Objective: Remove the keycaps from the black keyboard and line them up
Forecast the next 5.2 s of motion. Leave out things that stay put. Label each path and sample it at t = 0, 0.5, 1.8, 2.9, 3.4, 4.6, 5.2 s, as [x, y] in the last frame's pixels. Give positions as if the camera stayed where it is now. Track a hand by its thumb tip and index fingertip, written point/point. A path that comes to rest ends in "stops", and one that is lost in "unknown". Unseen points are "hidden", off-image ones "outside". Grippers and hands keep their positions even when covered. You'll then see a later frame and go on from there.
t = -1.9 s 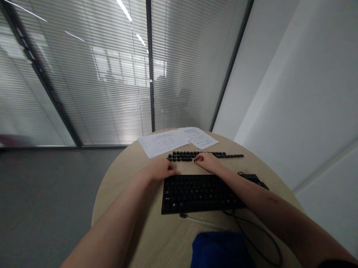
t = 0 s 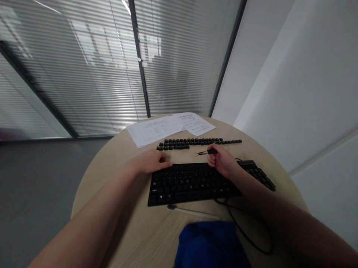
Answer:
keycap puller with black handle: [210, 152] [205, 153] [206, 162] [204, 164] [205, 164] [210, 165] [209, 166]
left hand: [171, 164]/[163, 167] [181, 165]/[174, 167] stops
right hand: [211, 143]/[208, 150] [206, 147]/[202, 153] [203, 156]/[203, 166] [197, 168]/[201, 174] [198, 168]/[201, 175] [202, 164]/[203, 173] [203, 161]/[204, 171]

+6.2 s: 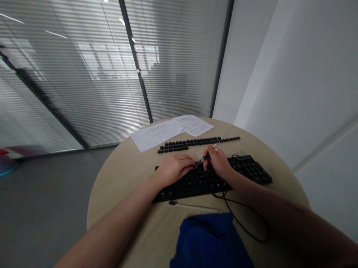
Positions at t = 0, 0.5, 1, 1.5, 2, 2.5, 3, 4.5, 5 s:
black keycap: [195, 166] [189, 161] [190, 158] [192, 159] [192, 160] [195, 154] [191, 148] stops
left hand: [192, 168]/[196, 167] [187, 162]/[190, 161] [187, 160]/[189, 158] [189, 160]/[192, 158] [187, 162]/[186, 162] [181, 166]/[180, 166] stops
right hand: [207, 145]/[204, 156] [211, 143]/[207, 156] [204, 156]/[197, 155] [195, 161]/[193, 159] [193, 164]/[194, 163] [196, 155]/[197, 154] [193, 150]/[194, 148] [203, 153]/[202, 152] [204, 148]/[203, 156]

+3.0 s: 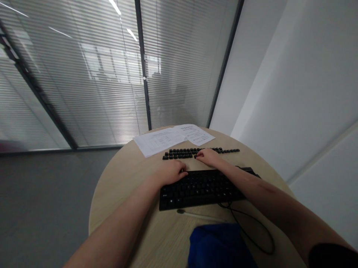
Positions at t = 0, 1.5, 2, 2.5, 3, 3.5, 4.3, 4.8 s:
keycap puller with black handle: hidden [213, 161] [214, 164] [213, 169] stops
right hand: [197, 158]/[197, 157] [211, 162]/[208, 160] [213, 157]/[209, 164] [212, 162]/[211, 171] [210, 165]/[210, 173] [208, 170]/[211, 176] [209, 173]/[211, 177] [211, 172]/[212, 177]

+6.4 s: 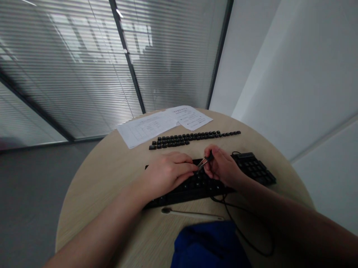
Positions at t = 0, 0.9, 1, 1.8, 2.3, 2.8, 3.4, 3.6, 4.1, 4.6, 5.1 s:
keycap puller with black handle: [209, 158] [212, 160] [214, 157] [210, 166] [212, 162] hidden hidden hidden [210, 137] [206, 152] [207, 157]
black keycap: [197, 170] [195, 175] [192, 171] [194, 163] [196, 165] [194, 143] stops
left hand: [193, 172]/[199, 171] [194, 177]/[196, 176] [191, 171]/[194, 171] [189, 166]/[192, 164] [191, 171]/[197, 167] [171, 161]/[172, 162] [173, 161]/[174, 159] [173, 162]/[174, 159] [171, 162]/[172, 162] [174, 162]/[170, 165] [175, 165]/[170, 166]
right hand: [211, 145]/[207, 156] [208, 147]/[207, 162] [210, 145]/[209, 161] [197, 167]/[197, 167] [196, 168]/[197, 164] [195, 145]/[195, 144] [193, 145]/[193, 143] [192, 144]/[192, 142] [208, 123]/[202, 134] [202, 153]/[201, 151] [204, 147]/[207, 155]

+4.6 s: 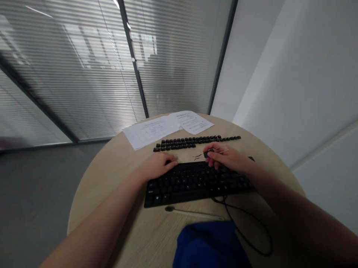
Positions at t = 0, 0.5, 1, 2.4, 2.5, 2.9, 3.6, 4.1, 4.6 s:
keycap puller with black handle: [208, 154] [209, 159] [209, 160] [210, 162] [211, 161] [213, 162] [215, 155] [213, 158] [213, 158]
black keycap: hidden hidden hidden hidden hidden hidden [202, 164] [201, 171] [199, 169]
left hand: [177, 163]/[173, 166] [178, 165]/[173, 167] [178, 165]/[173, 167] [178, 165]/[173, 167] [177, 165]/[173, 167] [178, 165]/[173, 166] [194, 168]/[199, 163] [199, 173]/[201, 171] [196, 170]/[199, 168]
right hand: [204, 154]/[203, 153] [206, 149]/[208, 157] [206, 151]/[207, 159] [206, 162]/[211, 171] [206, 162]/[212, 171] [207, 161]/[211, 170] [212, 146]/[211, 155] [208, 149]/[207, 158] [209, 148]/[209, 158]

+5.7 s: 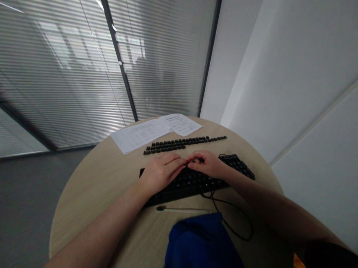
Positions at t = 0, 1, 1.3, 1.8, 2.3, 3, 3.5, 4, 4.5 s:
keycap puller with black handle: [198, 160] hidden hidden hidden hidden [206, 153] [206, 156] [205, 160] [204, 161]
black keycap: [187, 163] [189, 148] stops
left hand: [183, 167]/[186, 162] [169, 162]/[168, 166] [169, 162]/[168, 165] [169, 162]/[168, 166] [168, 161]/[167, 165] [171, 166]/[171, 166] stops
right hand: [187, 166]/[185, 164] [190, 149]/[190, 148] [189, 148]/[189, 147] [189, 148]/[190, 148] [196, 136]/[195, 141] [205, 152]/[203, 152] [203, 150]/[205, 156] [201, 155]/[204, 162] [200, 160]/[202, 165]

